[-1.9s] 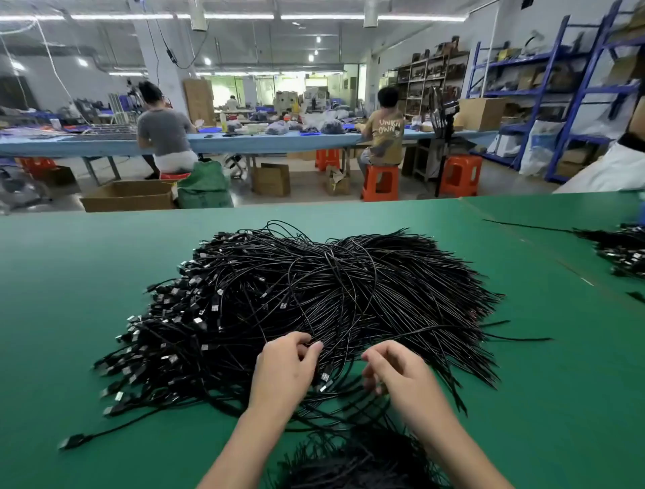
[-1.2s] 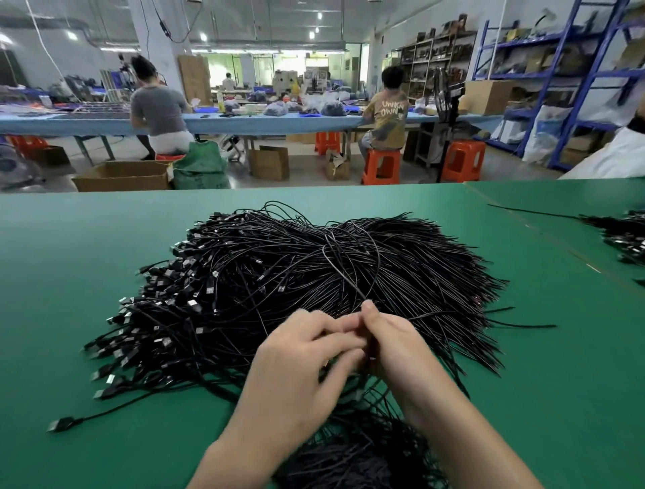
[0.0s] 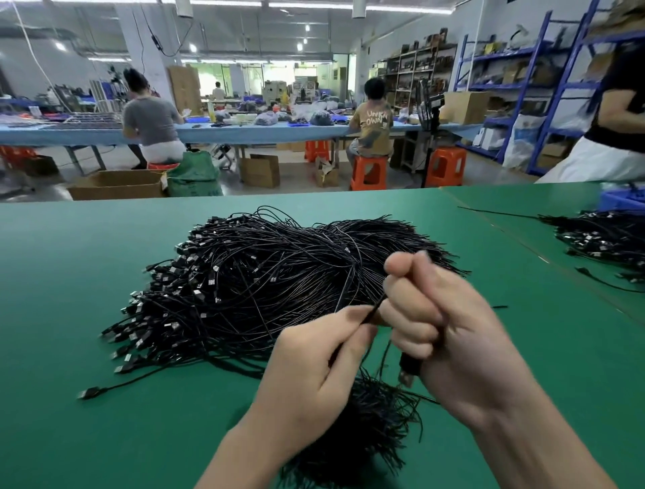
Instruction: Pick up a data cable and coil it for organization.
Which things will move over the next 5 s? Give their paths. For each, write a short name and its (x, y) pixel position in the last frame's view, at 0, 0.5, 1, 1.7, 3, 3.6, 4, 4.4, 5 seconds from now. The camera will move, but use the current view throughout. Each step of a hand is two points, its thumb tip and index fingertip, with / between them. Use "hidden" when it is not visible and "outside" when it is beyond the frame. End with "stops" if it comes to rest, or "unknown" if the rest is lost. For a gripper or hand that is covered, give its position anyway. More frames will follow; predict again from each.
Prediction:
black USB data cable: (373, 313) (367, 310) (386, 328) (392, 308) (350, 311) (327, 352) (325, 351) (330, 363) (343, 349)
left hand: (362, 316)/(377, 320) (352, 326)/(338, 339) (378, 348)/(377, 352) (359, 349)/(368, 353) (333, 349)/(332, 362) (319, 333)/(316, 324) (324, 335)/(322, 348) (332, 348)/(334, 352) (333, 333)/(340, 336)
right hand: (417, 250)/(386, 267) (360, 268)/(337, 285) (402, 257)/(372, 267) (434, 237)/(403, 227) (339, 301)/(326, 319) (316, 355)/(309, 381) (318, 348)/(306, 370) (332, 357)/(335, 368) (338, 346)/(334, 375)

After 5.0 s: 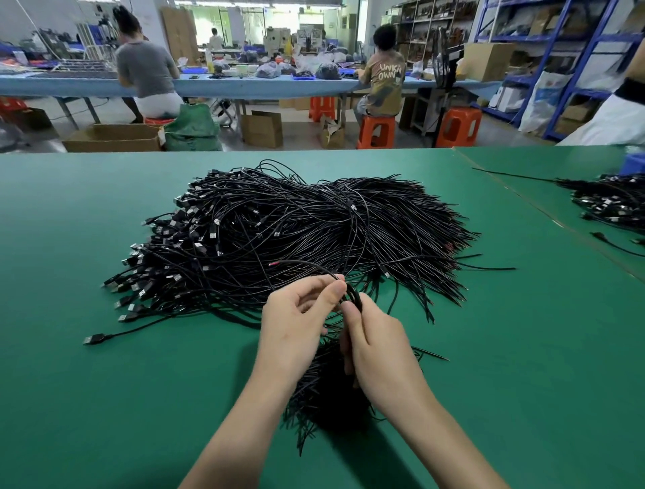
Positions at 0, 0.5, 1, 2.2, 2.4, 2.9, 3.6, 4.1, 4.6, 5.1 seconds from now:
black USB data cable: (351, 300) (331, 284) (362, 293) (348, 299) (353, 298) (350, 303) (355, 301) (354, 299) (346, 299) (355, 304)
black twist tie: hidden hidden hidden (337, 307) (346, 308) (348, 313) (350, 312) (349, 310) (344, 310) (354, 314)
left hand: (340, 284)/(347, 288) (340, 274)/(332, 306) (341, 317)/(341, 300) (333, 306)/(337, 300) (341, 306)/(348, 302) (347, 317)/(346, 298) (343, 324)/(341, 292) (348, 318)/(343, 285) (344, 307)/(332, 287) (351, 316)/(345, 280)
right hand: (346, 297)/(341, 325) (336, 299)/(321, 302) (363, 299)/(367, 327) (349, 307)/(353, 336) (354, 305)/(360, 334) (353, 310)/(354, 337) (357, 304)/(353, 335) (354, 302)/(350, 331) (346, 306)/(345, 338) (357, 300)/(360, 333)

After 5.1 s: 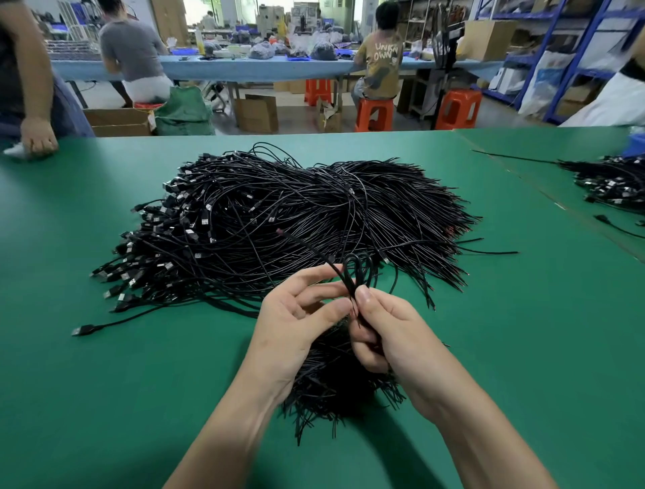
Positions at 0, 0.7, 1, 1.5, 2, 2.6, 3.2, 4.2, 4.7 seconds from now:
black USB data cable: (355, 290) (357, 305) (350, 301) (340, 310) (347, 307) (355, 286) (368, 292) (364, 306) (371, 292)
black twist tie: (354, 300) (363, 298) (364, 302) (350, 304) (349, 294) (358, 293) (364, 300) (357, 302) (375, 296)
left hand: (350, 303)/(344, 266) (355, 299)/(359, 279) (358, 306)/(360, 276) (348, 302)/(352, 280) (351, 298)/(359, 286) (354, 299)/(352, 283) (350, 296)/(364, 284) (341, 294)/(366, 287) (352, 299)/(374, 294)
right hand: (356, 286)/(359, 321) (355, 311)/(350, 327) (352, 309)/(350, 333) (360, 303)/(366, 288) (351, 287)/(355, 295) (363, 273)/(364, 285) (361, 287)/(357, 291) (347, 285)/(342, 290) (370, 279)/(353, 290)

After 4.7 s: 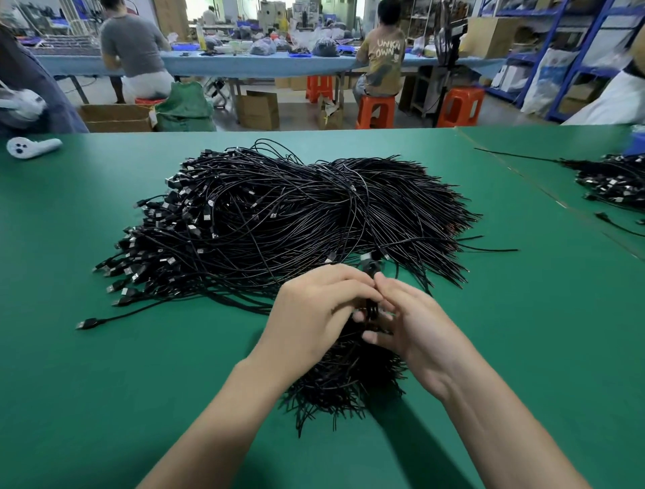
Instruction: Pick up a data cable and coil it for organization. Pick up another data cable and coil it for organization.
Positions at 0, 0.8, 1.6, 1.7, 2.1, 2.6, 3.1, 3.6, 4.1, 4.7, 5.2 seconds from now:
black USB data cable: (372, 287) hidden (468, 306) stops
black USB data cable: hidden hidden (365, 253) (358, 243) (309, 273) (318, 265) (335, 262) (332, 226) (359, 239) (332, 288) (342, 248)
black twist tie: (376, 290) hidden hidden hidden (473, 307) stops
left hand: (353, 295)/(375, 290) (301, 282)/(307, 280) (309, 282)/(315, 280) (318, 265)/(322, 272) (318, 208)/(339, 217) (298, 241)/(319, 217) (333, 268)/(341, 272) (318, 227)/(316, 235) (339, 262)/(339, 279) (317, 241)/(340, 258) (327, 283)/(323, 308)
right hand: (371, 275)/(354, 285) (434, 291)/(445, 280) (365, 252)/(369, 265) (359, 260)/(366, 273) (298, 340)/(308, 348) (315, 277)/(332, 321) (356, 228)/(343, 255) (324, 214)/(313, 257) (355, 192)/(339, 218) (321, 246)/(314, 269) (334, 235)/(332, 260)

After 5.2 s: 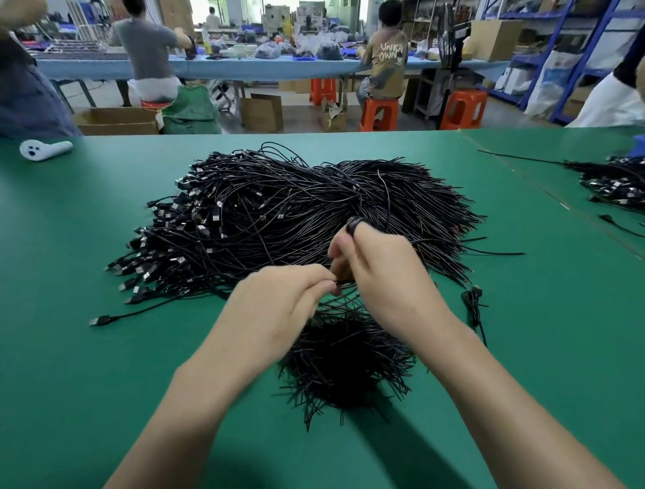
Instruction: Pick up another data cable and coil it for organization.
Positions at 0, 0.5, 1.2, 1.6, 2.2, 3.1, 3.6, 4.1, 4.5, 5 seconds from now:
black USB data cable: (351, 247) (323, 288) (334, 292) (335, 298) (353, 271) (338, 269) (374, 268) (376, 268) (377, 268) (350, 271)
black twist tie: hidden hidden hidden hidden hidden hidden hidden hidden (303, 288) (347, 283)
left hand: (336, 281)/(333, 305) (322, 266)/(324, 258) (336, 265)/(329, 284) (341, 265)/(343, 275) (341, 247)/(347, 253) (350, 269)/(362, 266) (339, 319)/(344, 308) (322, 312)/(319, 315) (295, 282)/(298, 286) (340, 281)/(344, 276)
right hand: (343, 235)/(340, 259) (315, 296)/(304, 319) (337, 276)/(335, 293) (342, 275)/(338, 289) (342, 275)/(338, 304) (346, 284)/(344, 312) (377, 274)/(368, 301) (379, 277)/(371, 302) (383, 277)/(373, 301) (352, 278)/(354, 308)

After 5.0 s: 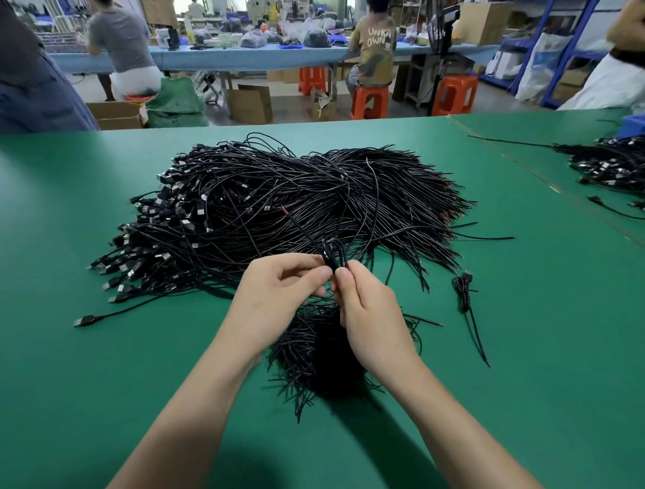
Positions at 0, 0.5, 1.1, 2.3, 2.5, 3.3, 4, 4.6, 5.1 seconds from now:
black USB data cable: (336, 260) (344, 258) (329, 256) (330, 270) (330, 275) (338, 269) (356, 269) (346, 258) (341, 254)
black twist tie: (333, 272) (334, 270) (329, 267) (337, 270) (337, 271) (344, 260) (358, 266) (354, 259) (348, 254)
left hand: (326, 270)/(330, 266) (326, 273)/(343, 261) (331, 263)/(338, 264) (339, 264)/(343, 253) (335, 264)/(338, 250) (334, 272)/(339, 255) (334, 274)/(349, 249) (338, 269)/(350, 242) (342, 271)/(331, 237)
right hand: (338, 267)/(341, 298) (348, 264)/(342, 295) (333, 263)/(332, 296) (332, 274)/(333, 298) (330, 277)/(322, 299) (347, 253)/(353, 263) (349, 262)/(358, 261) (353, 253)/(359, 256) (349, 247)/(359, 254)

